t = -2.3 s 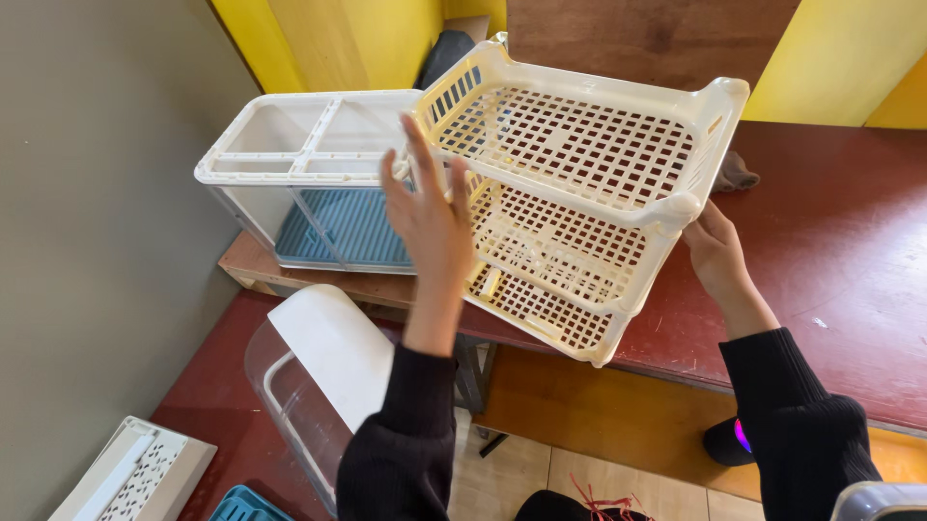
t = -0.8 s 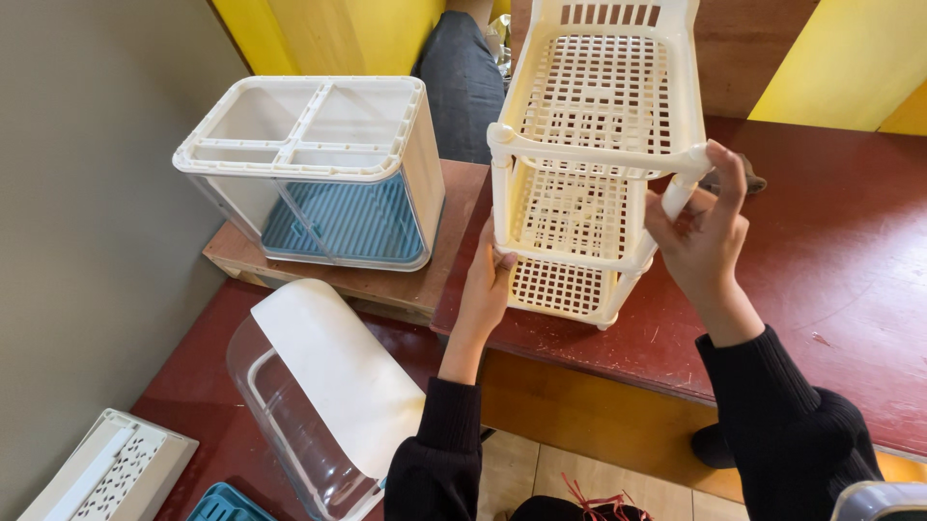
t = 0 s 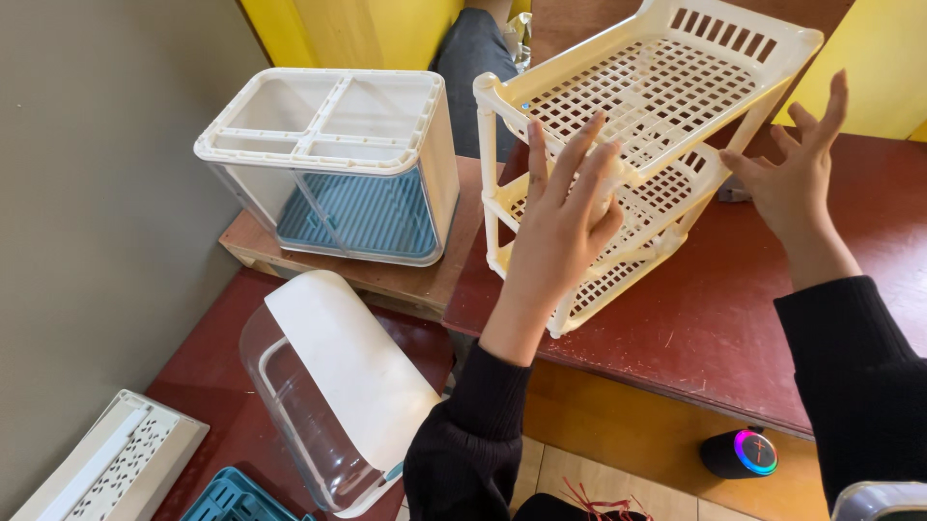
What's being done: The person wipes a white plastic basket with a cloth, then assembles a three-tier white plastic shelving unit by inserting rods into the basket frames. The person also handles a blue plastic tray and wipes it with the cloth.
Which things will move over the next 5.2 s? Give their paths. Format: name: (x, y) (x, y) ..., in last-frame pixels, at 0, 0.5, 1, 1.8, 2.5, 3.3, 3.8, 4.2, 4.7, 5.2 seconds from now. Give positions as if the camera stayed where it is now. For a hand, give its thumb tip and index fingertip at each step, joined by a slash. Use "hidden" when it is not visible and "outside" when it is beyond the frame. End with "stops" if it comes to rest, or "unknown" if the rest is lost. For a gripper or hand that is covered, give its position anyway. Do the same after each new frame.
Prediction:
cream three-tier plastic rack: (626, 166) (633, 181) (632, 175) (626, 167) (635, 167) (635, 170) (635, 175) (623, 173) (614, 160) (636, 145)
left hand: (617, 201)/(615, 142) (527, 185)/(521, 132) (522, 202)/(490, 164) (515, 169)/(478, 136) (541, 189)/(488, 148) (549, 250)/(508, 203) (556, 256)/(519, 206) (549, 239)/(511, 192) (552, 195)/(514, 155) (561, 137)/(515, 119)
right hand: (733, 158)/(843, 83) (761, 137)/(843, 96) (765, 157)/(845, 117) (759, 158)/(833, 124) (744, 174)/(841, 141) (610, 269)/(649, 226) (603, 284)/(629, 261) (623, 290)/(613, 247) (560, 267)/(569, 227) (593, 250)/(613, 240)

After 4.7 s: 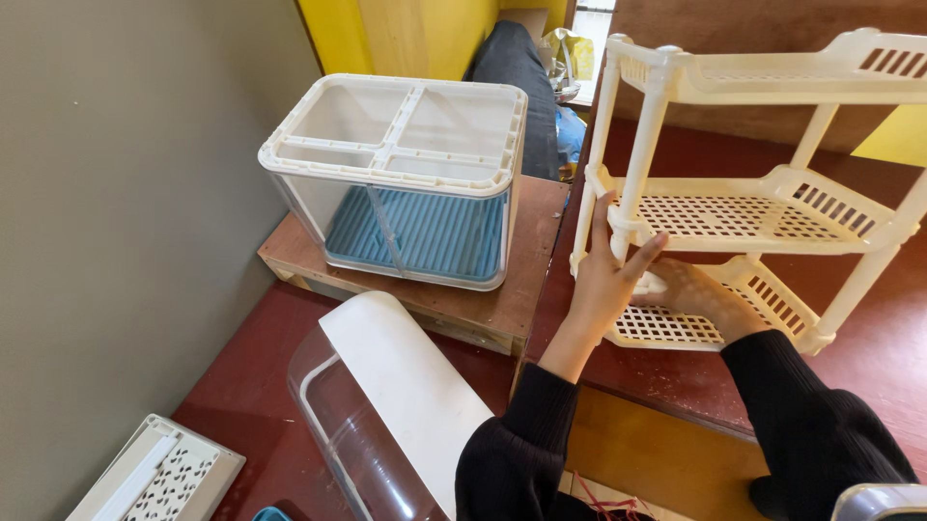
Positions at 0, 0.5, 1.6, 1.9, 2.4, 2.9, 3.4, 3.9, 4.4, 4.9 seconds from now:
cream three-tier plastic rack: (731, 203) (741, 186) (679, 190) (675, 201) (677, 200) (670, 200) (679, 196) stops
short cream plastic leg: hidden hidden hidden hidden hidden hidden hidden outside (821, 340) (834, 348)
short cream plastic leg: hidden hidden hidden hidden hidden hidden hidden outside (805, 321) (802, 302)
short cream plastic leg: hidden hidden hidden hidden hidden hidden hidden outside (800, 341) (797, 343)
short cream plastic leg: hidden hidden hidden hidden hidden hidden hidden outside (822, 355) (823, 357)
left hand: (666, 239)/(611, 191) (666, 175)/(601, 151) (622, 149)/(594, 133) (614, 159)/(597, 146) (621, 161)/(608, 120) (623, 160)/(598, 140) (636, 142)/(612, 121) (791, 292)/(797, 259) (790, 357)/(808, 316) (787, 359)/(799, 324)
right hand: (626, 303)/(633, 260) (672, 289)/(688, 278) (735, 223)/(755, 197) (739, 217)/(759, 193) (737, 219)/(759, 192) (735, 218)/(755, 191) (734, 215)/(756, 187) (897, 216)/(920, 209) (795, 351)/(806, 320) (789, 365)/(826, 310)

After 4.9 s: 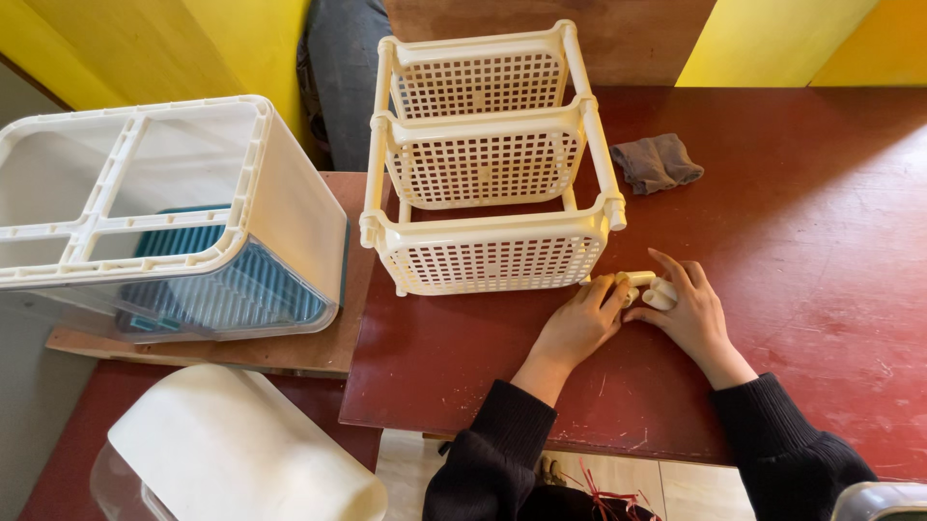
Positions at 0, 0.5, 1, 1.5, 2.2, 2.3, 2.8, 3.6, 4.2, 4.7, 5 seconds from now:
cream three-tier plastic rack: (487, 165) (487, 165) (478, 165) (493, 152) (484, 150) (482, 147) (475, 144) stops
short cream plastic leg: (665, 289) (676, 277) (663, 263) (647, 241) (648, 229) (648, 223) (631, 207) (630, 197) (629, 196) (640, 196) (620, 193)
short cream plastic leg: (627, 295) (629, 287) (589, 281) stops
left hand: (622, 313)/(626, 276) (619, 306)/(614, 284) (576, 264)/(580, 232) (514, 237)/(501, 199) (513, 231)/(503, 195) (512, 230)/(502, 194) (513, 239)/(496, 195) (511, 231)/(497, 187) (521, 234)/(504, 192) (518, 235)/(505, 188) (532, 219)/(513, 184)
right hand: (628, 314)/(654, 250) (684, 287)/(688, 262) (655, 270)/(680, 239) (638, 246)/(662, 236) (641, 239)/(660, 229) (639, 238)/(662, 225) (633, 213)/(639, 214) (624, 205)/(641, 189) (649, 189)/(621, 223) (668, 194)/(628, 231) (630, 262)/(626, 234)

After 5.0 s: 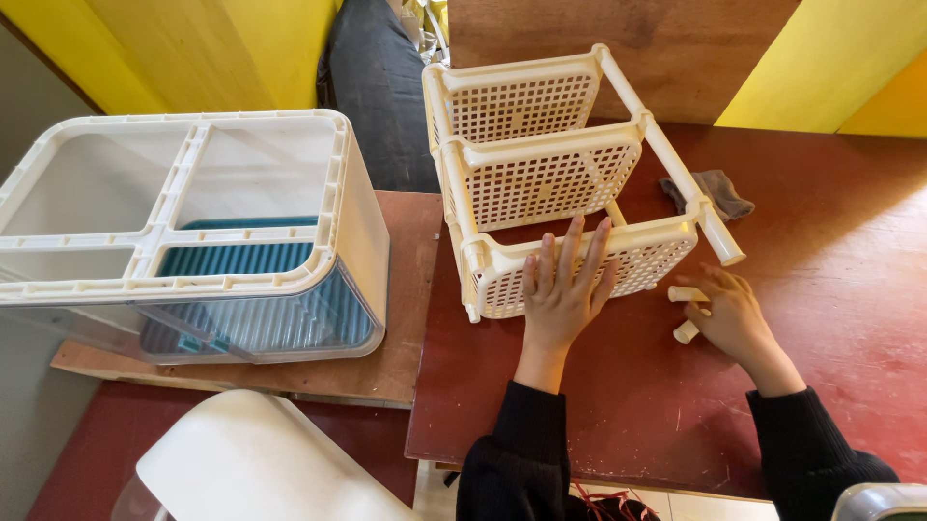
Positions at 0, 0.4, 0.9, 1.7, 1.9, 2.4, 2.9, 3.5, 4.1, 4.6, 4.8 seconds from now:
cream three-tier plastic rack: (547, 182) (543, 184) (549, 181) (539, 182) (542, 178) (540, 176) (548, 173) (568, 187) (569, 185) (571, 181) (576, 177)
short cream plastic leg: (720, 239) (714, 231) (718, 231) (708, 225) (712, 227) (705, 225) (708, 228) (716, 231) (712, 241) (725, 230) (731, 227)
short cream plastic leg: (688, 294) (681, 299) (670, 298) (649, 291) (652, 291) (645, 289) (647, 284) (657, 314) (657, 312) (682, 296) (685, 296)
short cream plastic leg: (687, 330) (687, 330) (687, 330) (687, 330) (687, 330) (687, 330) (687, 330) (687, 330) (687, 330) (688, 314) (728, 315)
left hand: (617, 258)/(606, 223) (615, 258)/(613, 230) (605, 262)/(608, 232) (635, 223)/(605, 214) (652, 204)/(615, 234) (653, 206)/(605, 240) (656, 211)/(603, 242) (639, 209)/(578, 236) (639, 218)/(576, 245) (670, 208)/(613, 235) (676, 205)/(621, 230)
right hand: (689, 302)/(684, 273) (678, 306)/(695, 286) (665, 306)/(679, 285) (640, 306)/(664, 278) (648, 302)/(659, 287) (640, 297)/(652, 284) (642, 290)/(653, 280) (641, 347)/(644, 260) (645, 344)/(647, 262) (676, 320)/(674, 296) (708, 320)/(706, 294)

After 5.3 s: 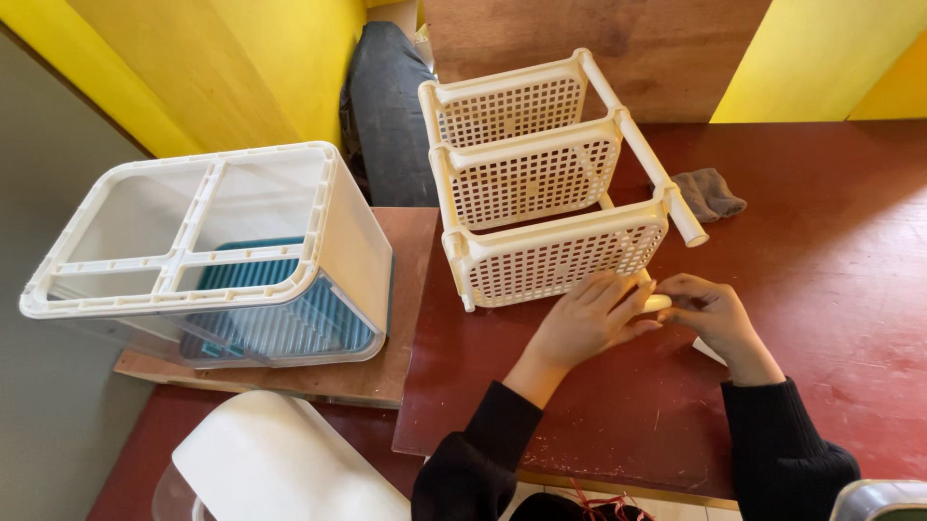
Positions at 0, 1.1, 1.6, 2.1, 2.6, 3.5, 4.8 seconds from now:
cream three-tier plastic rack: (536, 182) (528, 173) (526, 173) (532, 171) (532, 172) (548, 180) (564, 188)
short cream plastic leg: (685, 220) (672, 215) (668, 216) (675, 215) (670, 214) (727, 153) (751, 145)
short cream plastic leg: (643, 278) (627, 285) (622, 284) (628, 283) (648, 262) (680, 227) (699, 222)
short cream plastic leg: (653, 302) (357, 317) (391, 292) (401, 275) (409, 269) (573, 292) (639, 291)
short cream plastic leg: (708, 350) (708, 350) (708, 350) (708, 350) (685, 349) (648, 347) (629, 345)
left hand: (658, 326)/(649, 279) (461, 283)/(451, 262) (476, 300)/(414, 228) (473, 280)/(445, 218) (475, 277)/(442, 219) (595, 300)/(578, 274) (643, 305)/(629, 302)
right hand: (660, 314)/(654, 291) (477, 256)/(502, 223) (465, 295)/(504, 226) (468, 284)/(504, 229) (519, 290)/(523, 217) (650, 358)/(652, 328) (624, 355)/(627, 336)

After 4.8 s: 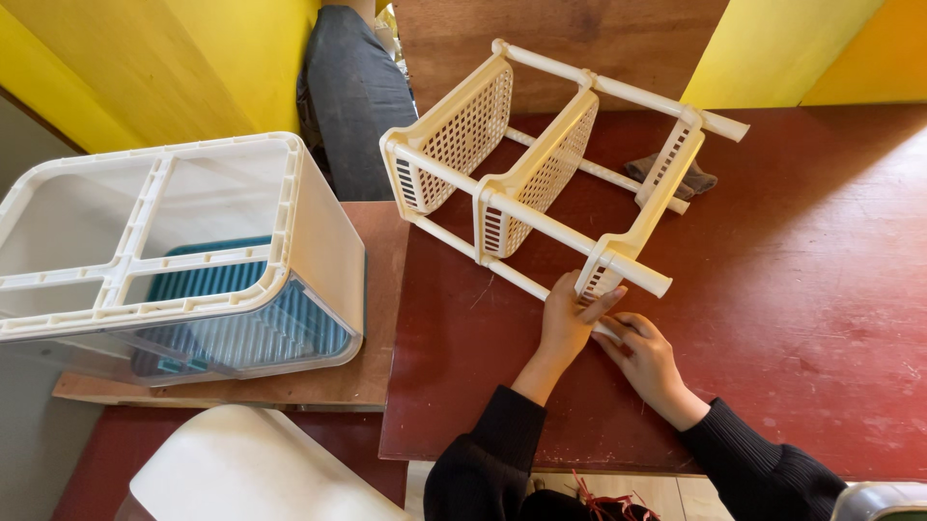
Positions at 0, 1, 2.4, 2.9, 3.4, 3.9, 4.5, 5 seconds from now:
cream three-tier plastic rack: (539, 174) (533, 183) (620, 157) (569, 170) (525, 131) (543, 78) (535, 64) (535, 64)
short cream plastic leg: (724, 126) (710, 125) (812, 289) (701, 311) (632, 248) (624, 184) (616, 162) (616, 162)
short cream plastic leg: (640, 276) (641, 278) (575, 373) (493, 340) (453, 267) (466, 194) (459, 168) (459, 168)
left hand: (622, 290)/(608, 287) (587, 302)/(600, 287) (594, 343)/(560, 294) (501, 327)/(461, 288) (463, 260)/(430, 232) (477, 192)/(449, 162) (504, 193)/(468, 164) (513, 318)/(474, 290)
right hand: (603, 340)/(605, 321) (660, 291)/(684, 269) (646, 345)/(647, 311) (700, 277)/(713, 245) (636, 230)/(648, 203) (635, 172)/(637, 172) (614, 207)/(622, 167) (555, 312)/(549, 269)

